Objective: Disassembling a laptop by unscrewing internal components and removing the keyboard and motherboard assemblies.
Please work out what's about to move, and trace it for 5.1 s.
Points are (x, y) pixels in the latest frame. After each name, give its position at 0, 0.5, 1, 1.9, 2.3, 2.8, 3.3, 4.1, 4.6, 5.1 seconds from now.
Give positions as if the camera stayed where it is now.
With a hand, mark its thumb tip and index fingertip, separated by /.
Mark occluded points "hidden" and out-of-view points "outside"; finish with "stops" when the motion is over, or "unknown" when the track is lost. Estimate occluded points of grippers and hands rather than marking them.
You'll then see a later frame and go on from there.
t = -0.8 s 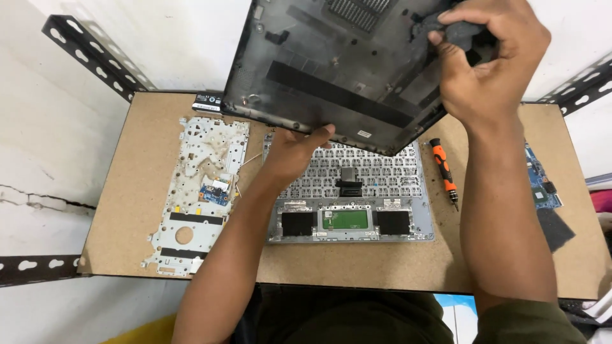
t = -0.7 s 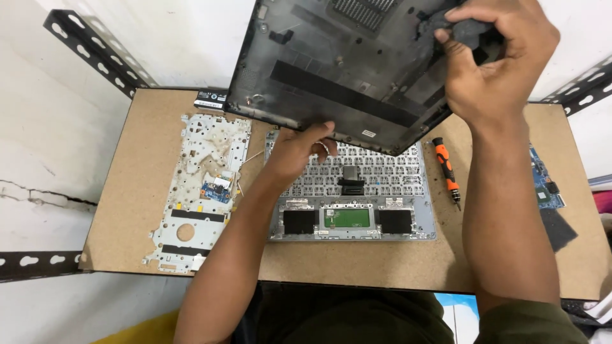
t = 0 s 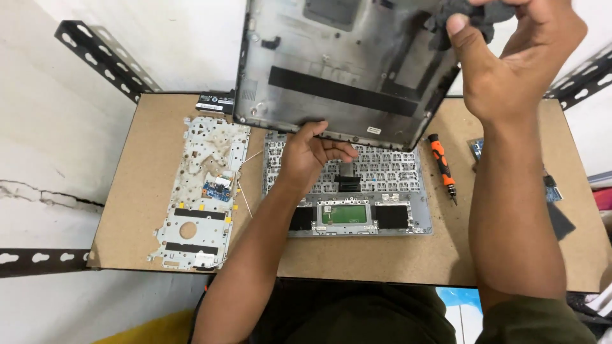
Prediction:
black laptop bottom cover: (346, 59) (341, 62) (323, 68) (322, 70) (323, 70) (322, 69) (320, 69) (309, 71) (309, 71) (321, 72)
dark grey cleaning sponge: (469, 19) (408, 121) (406, 118) (385, 131) (404, 133) (421, 131) (420, 138) (425, 136) (422, 128) (401, 126)
left hand: (327, 126)/(329, 143) (325, 131)/(347, 139) (326, 134)/(340, 127) (326, 137)/(338, 124) (326, 137)/(338, 123) (325, 137)/(336, 124) (324, 134)/(337, 124) (320, 134)/(334, 127) (319, 135)/(334, 126) (327, 138)/(340, 127)
right hand: (458, 6)/(476, 9) (400, 114)/(403, 112) (412, 115)/(402, 112) (380, 134)/(380, 118) (400, 135)/(400, 116) (415, 125)/(407, 127) (415, 135)/(401, 141) (435, 123)/(410, 130) (423, 124)/(414, 116) (391, 121)/(388, 113)

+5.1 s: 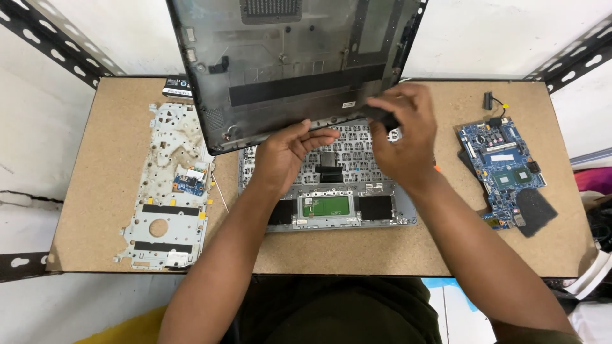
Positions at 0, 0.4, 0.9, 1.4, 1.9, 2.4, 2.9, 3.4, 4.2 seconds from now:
black laptop bottom cover: (298, 54) (303, 54) (310, 52) (321, 56) (327, 58) (320, 56) (315, 55) (310, 55) (321, 58)
dark grey cleaning sponge: (383, 113) (380, 112) (383, 113) (389, 113) (378, 109) (393, 110) (379, 107) (387, 101) (377, 110)
left hand: (307, 126)/(320, 115) (309, 125)/(326, 122) (314, 127)/(330, 117) (319, 132)/(336, 121) (322, 136)/(339, 124) (318, 129)/(340, 133) (315, 128)/(337, 133) (315, 129)/(337, 136) (320, 133)/(343, 138)
right hand: (374, 108)/(370, 99) (379, 110)/(374, 102) (382, 109)/(375, 98) (399, 99)/(382, 95) (352, 119)/(358, 111) (382, 107)/(377, 102) (378, 109)/(379, 109) (382, 104)/(388, 105) (374, 110)/(374, 106)

